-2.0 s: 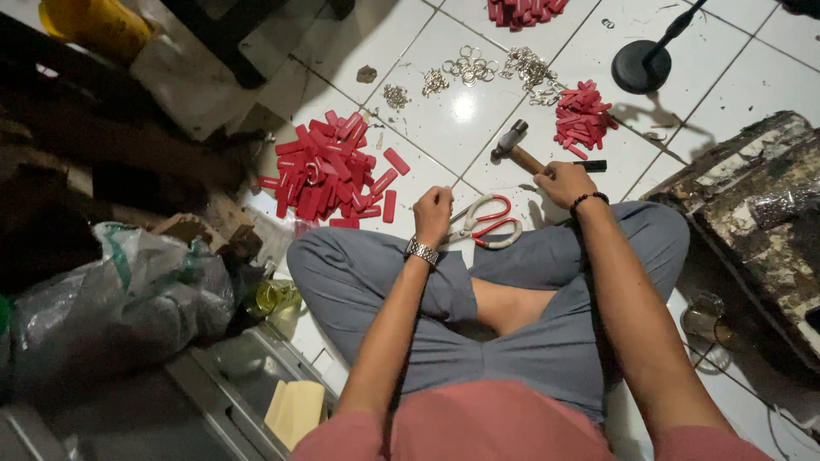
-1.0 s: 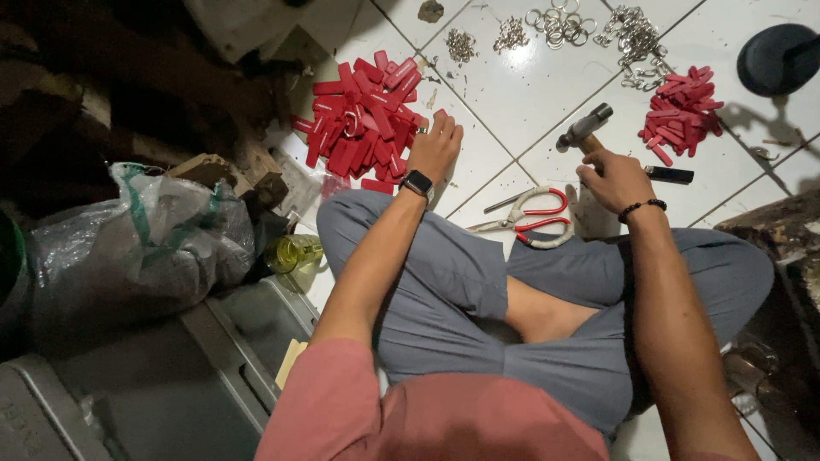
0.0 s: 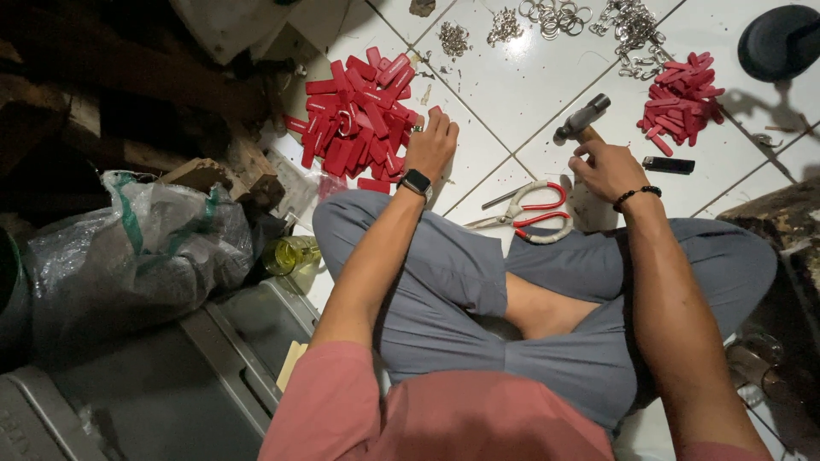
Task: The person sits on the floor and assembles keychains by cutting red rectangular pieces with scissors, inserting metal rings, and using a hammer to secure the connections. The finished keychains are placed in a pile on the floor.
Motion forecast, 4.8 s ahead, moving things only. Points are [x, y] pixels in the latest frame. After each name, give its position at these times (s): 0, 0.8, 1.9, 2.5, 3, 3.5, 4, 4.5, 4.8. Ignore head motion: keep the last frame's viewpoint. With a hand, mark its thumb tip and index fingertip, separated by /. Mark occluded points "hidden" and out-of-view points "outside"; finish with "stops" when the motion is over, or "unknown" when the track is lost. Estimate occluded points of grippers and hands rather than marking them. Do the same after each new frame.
wide red rectangular tag: hidden hidden hidden [476, 166] [494, 172] [513, 156] [539, 135] [538, 136] [509, 134]
left hand: [447, 132]/[448, 128] [431, 133]/[432, 129] [492, 174]/[489, 180] [512, 184]/[504, 181] [526, 202]/[519, 194] [498, 142]/[496, 138] [516, 126]/[521, 130] [521, 130]/[523, 128] [496, 124]/[501, 119]
right hand: [574, 160]/[579, 155] [574, 163]/[579, 156] [576, 169]/[582, 161] [566, 174]/[568, 165] [562, 168]/[563, 160] [526, 180]/[523, 171] [535, 153]/[533, 167] [534, 153]/[528, 166] [537, 164]/[534, 160]

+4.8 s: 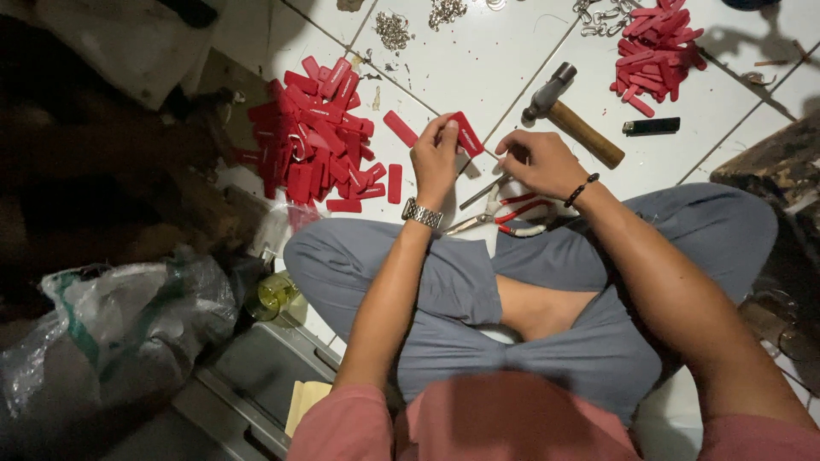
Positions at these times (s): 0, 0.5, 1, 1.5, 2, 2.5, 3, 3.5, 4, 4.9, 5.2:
red and white handled scissors: [506, 215] [499, 219] [525, 206] [521, 230] [517, 227] [519, 228] [531, 223] [516, 217] [531, 220] [525, 227] [509, 218]
wide red rectangular tag: [466, 134] [442, 143] [421, 143] [462, 149] [469, 153] [470, 153] [474, 154] [478, 157] [476, 156] [472, 158] [456, 154]
left hand: [451, 126]/[456, 117] [442, 144]/[433, 124] [423, 148]/[421, 129] [460, 155]/[464, 140] [467, 158]/[475, 144] [468, 157]/[475, 146] [470, 159]/[481, 147] [475, 166]/[487, 155] [471, 161]/[484, 145] [466, 165]/[479, 146] [452, 158]/[460, 138]
right hand: [505, 160]/[501, 154] [510, 220]/[493, 200] [525, 219]/[528, 179] [504, 205]/[496, 222] [499, 202]/[496, 222] [500, 203]/[496, 223] [513, 192]/[507, 216] [496, 208]/[502, 202] [515, 190]/[503, 210] [512, 202]/[500, 217] [485, 214]/[483, 200]

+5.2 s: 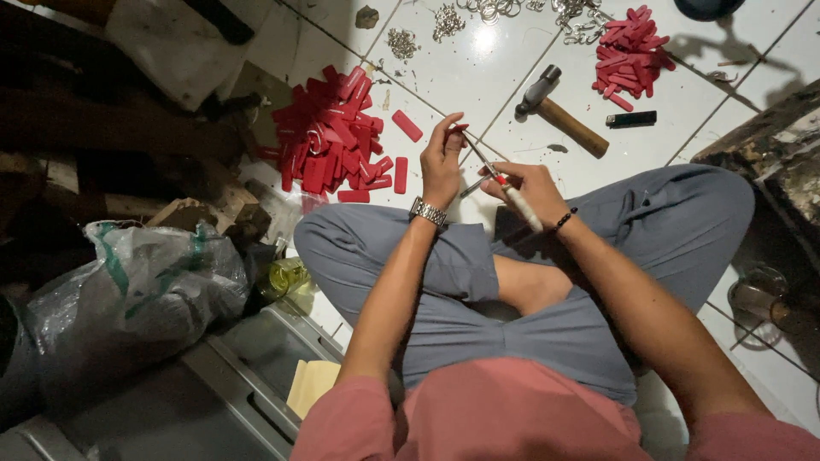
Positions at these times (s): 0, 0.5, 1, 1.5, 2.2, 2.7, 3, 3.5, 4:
red and white handled scissors: [505, 187] [523, 162] [521, 162] [521, 161] [506, 187] [507, 188] [507, 188] [511, 186] [511, 176]
wide red rectangular tag: [456, 129] [476, 142] [493, 167] [488, 165] [460, 138] [463, 138] [463, 138] [466, 139] [460, 142]
left hand: [453, 133]/[460, 114] [478, 144]/[480, 130] [491, 158]/[495, 153] [485, 153]/[488, 147] [454, 131]/[455, 125] [457, 132]/[459, 125] stops
right hand: [483, 185]/[482, 175] [505, 152]/[500, 152] [504, 154]/[501, 158] [500, 153]/[502, 158] [483, 173]/[484, 194] [486, 171]/[483, 189] [489, 169]/[483, 186] [488, 169]/[489, 195] [485, 167]/[504, 197]

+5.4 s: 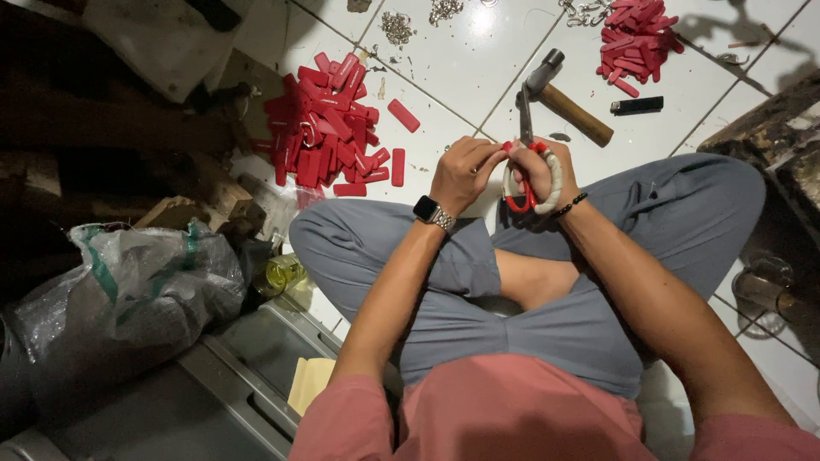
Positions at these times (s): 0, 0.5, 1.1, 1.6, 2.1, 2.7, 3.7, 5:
red and white handled scissors: [528, 160] [525, 158] [520, 166] [516, 164] [527, 160] [525, 155] [489, 177] [495, 190]
wide red rectangular tag: [502, 150] [499, 149] [500, 154] [496, 154] [489, 155] [496, 147] [431, 121] [489, 128]
left hand: [506, 153]/[504, 147] [500, 148]/[500, 147] [501, 157]/[495, 155] [496, 156]/[491, 157] [464, 143]/[462, 147] [495, 148]/[497, 146] [429, 117]/[439, 116] [488, 125]/[491, 128]
right hand: [510, 150]/[509, 160] [507, 149]/[504, 161] [507, 155]/[510, 169] [504, 157]/[508, 168] [511, 150]/[511, 174] [510, 148]/[504, 156] [495, 190]/[491, 166] [498, 159]/[497, 153]

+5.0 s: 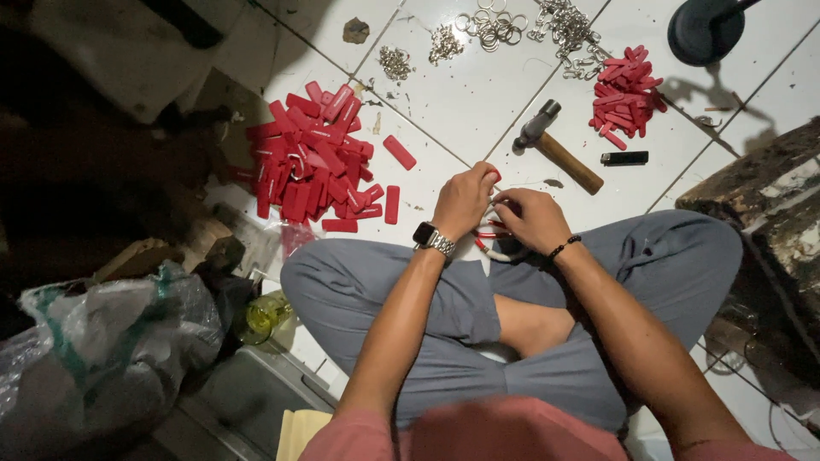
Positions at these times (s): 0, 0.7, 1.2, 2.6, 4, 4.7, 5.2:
wide red rectangular tag: [492, 177] [482, 174] [477, 174] [480, 167] [469, 166] [476, 175] [480, 176]
left hand: [491, 174]/[492, 176] [485, 175]/[485, 172] [484, 174]/[481, 171] [483, 167]/[481, 168] [471, 165]/[474, 167] [502, 173]/[501, 171] [498, 170]/[506, 174]
right hand: [499, 207]/[497, 199] [502, 202]/[498, 198] [500, 206]/[498, 201] [504, 202]/[500, 197] [608, 103]/[611, 102] [518, 173]/[518, 167] [509, 168]/[505, 165]

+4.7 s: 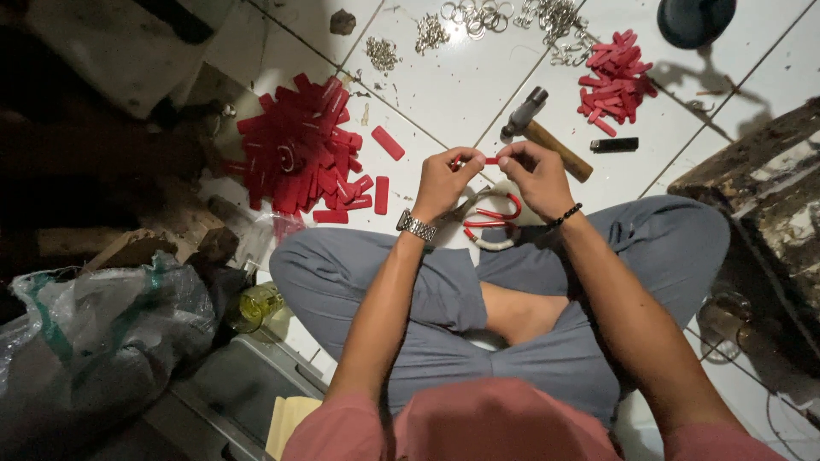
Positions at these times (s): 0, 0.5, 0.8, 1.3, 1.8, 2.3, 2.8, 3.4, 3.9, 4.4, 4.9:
wide red rectangular tag: [457, 163] [461, 163] [459, 165] [448, 163] [456, 171] [454, 170] [451, 175] [453, 173] [452, 169] [452, 188] [457, 176]
narrow red strip: [491, 160] [485, 159] [484, 160] [485, 152] [488, 159] [482, 163] [475, 167] [481, 166] [476, 166] [490, 151] [484, 154]
left hand: [483, 160]/[483, 158] [479, 158]/[487, 161] [478, 158]/[485, 161] [468, 155]/[471, 159] [480, 162]/[480, 159] [479, 169]/[479, 164] [472, 170]/[475, 168] [474, 168]/[478, 165] [475, 164]/[472, 157] [449, 155]/[478, 168] [460, 164]/[470, 159]
right hand: [499, 160]/[500, 154] [489, 155]/[485, 152] [492, 154]/[486, 153] [501, 151]/[494, 154] [497, 157]/[493, 159] [488, 161]/[487, 163] [481, 169]/[479, 165] [485, 162]/[485, 165] [486, 157]/[484, 162] [504, 145]/[501, 148] [499, 146]/[496, 150]

